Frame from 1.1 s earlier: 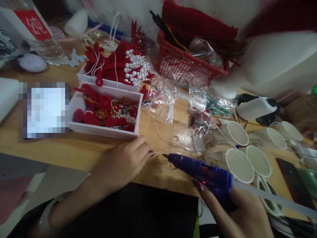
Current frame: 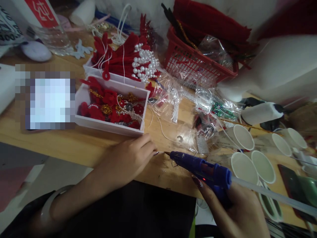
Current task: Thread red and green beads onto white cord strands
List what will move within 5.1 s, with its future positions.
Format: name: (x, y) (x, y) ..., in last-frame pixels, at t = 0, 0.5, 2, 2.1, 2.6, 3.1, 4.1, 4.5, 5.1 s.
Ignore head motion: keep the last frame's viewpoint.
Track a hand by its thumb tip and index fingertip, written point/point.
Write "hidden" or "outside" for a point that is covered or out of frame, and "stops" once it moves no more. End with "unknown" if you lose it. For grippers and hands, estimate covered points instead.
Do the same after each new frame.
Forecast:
blue hot glue gun: (207, 172) (209, 171) hidden (212, 172) (209, 172) (210, 172) outside outside hidden
white cord strand: (159, 153) (160, 153) (160, 153) (160, 153) (160, 153) (160, 153) (164, 155) (161, 157) (160, 162)
left hand: (153, 151)/(152, 156) (152, 151)/(152, 155) (152, 151)/(150, 157) (152, 151)/(150, 156) (151, 152)/(150, 157) (152, 152)/(151, 157) (158, 154)/(154, 156) (155, 154)/(153, 159) (155, 158)/(154, 162)
right hand: (198, 180)/(193, 174) (200, 181)/(200, 187) unknown

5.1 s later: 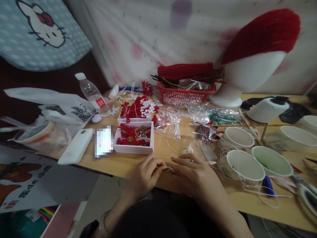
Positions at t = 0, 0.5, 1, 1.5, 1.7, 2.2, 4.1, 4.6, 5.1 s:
white cord strand: (168, 168) (170, 169) (169, 170) (170, 166) (170, 165) (184, 168) (208, 177) (200, 161) (191, 163)
left hand: (163, 165)/(164, 169) (166, 167)/(166, 170) (167, 168)/(167, 169) (163, 164)/(165, 168) (160, 162)/(163, 168) (158, 156)/(158, 163) (180, 159)/(179, 165) (173, 157)/(175, 156) (105, 152)/(96, 140)
right hand: (175, 167)/(167, 166) (179, 167)/(171, 169) (181, 168)/(171, 171) (184, 169)/(174, 170) (185, 169)/(178, 171) unknown

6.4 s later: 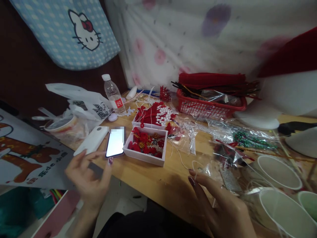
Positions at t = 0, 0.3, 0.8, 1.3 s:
white cord strand: (201, 173) (193, 178) (196, 181) (184, 188)
left hand: (115, 157)/(99, 145) (186, 201)/(185, 185) (178, 183)/(177, 189) (180, 185)/(175, 194)
right hand: (193, 184)/(189, 180) (185, 192)/(177, 189) (187, 192)/(179, 195) (188, 192)/(179, 182)

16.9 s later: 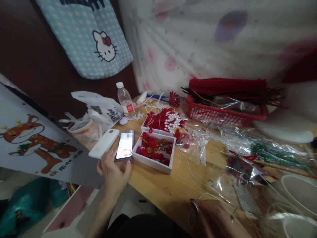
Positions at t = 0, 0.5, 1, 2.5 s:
left hand: (128, 159)/(117, 150) (189, 214)/(188, 191) (194, 202)/(193, 205) (199, 203)/(193, 205)

